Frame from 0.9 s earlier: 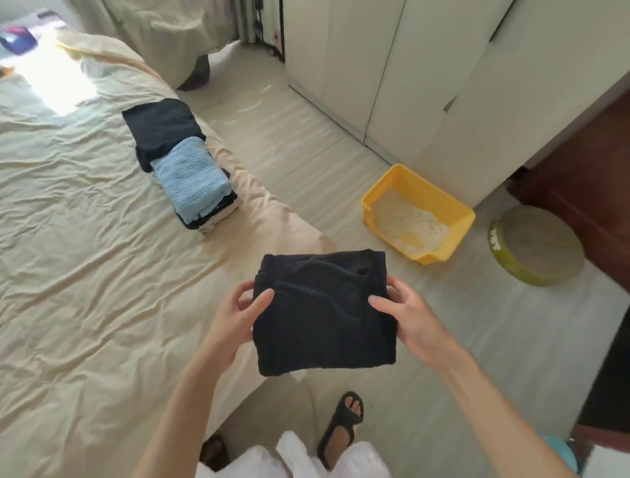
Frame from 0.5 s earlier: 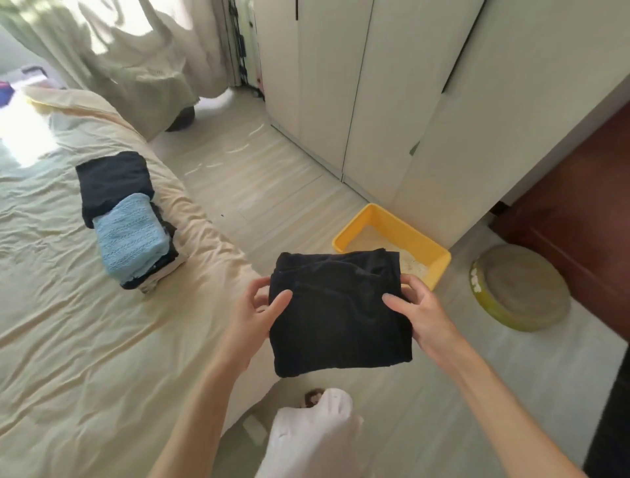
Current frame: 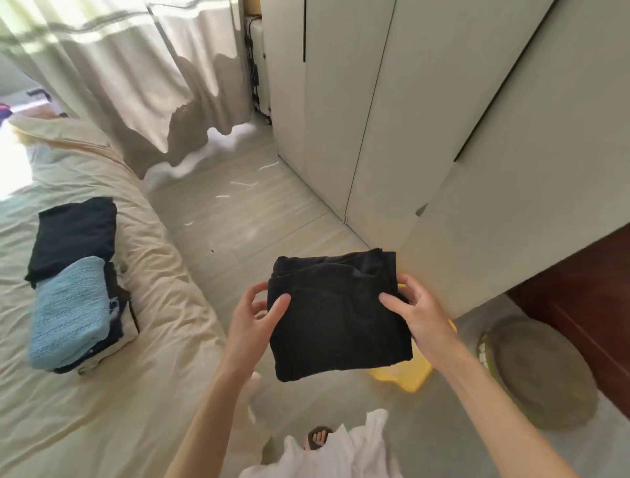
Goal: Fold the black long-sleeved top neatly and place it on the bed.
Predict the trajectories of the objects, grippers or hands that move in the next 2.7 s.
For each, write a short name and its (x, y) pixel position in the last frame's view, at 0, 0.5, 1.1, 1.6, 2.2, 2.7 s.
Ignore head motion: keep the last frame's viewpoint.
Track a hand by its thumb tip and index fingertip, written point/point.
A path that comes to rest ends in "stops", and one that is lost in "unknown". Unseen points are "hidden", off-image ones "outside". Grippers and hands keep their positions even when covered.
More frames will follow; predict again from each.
folded black long-sleeved top: (339, 313) (300, 214) (122, 167) (51, 175) (67, 226) (66, 227)
left hand: (287, 293)/(279, 281) (254, 209)/(242, 206) (77, 181)/(63, 181) (18, 197)/(8, 210) (46, 246)/(34, 262) (83, 226)/(47, 235)
right hand: (379, 292)/(380, 278) (320, 188)/(316, 177) (136, 145)/(125, 137) (43, 155)/(32, 153) (59, 209)/(56, 213) (62, 217)/(45, 226)

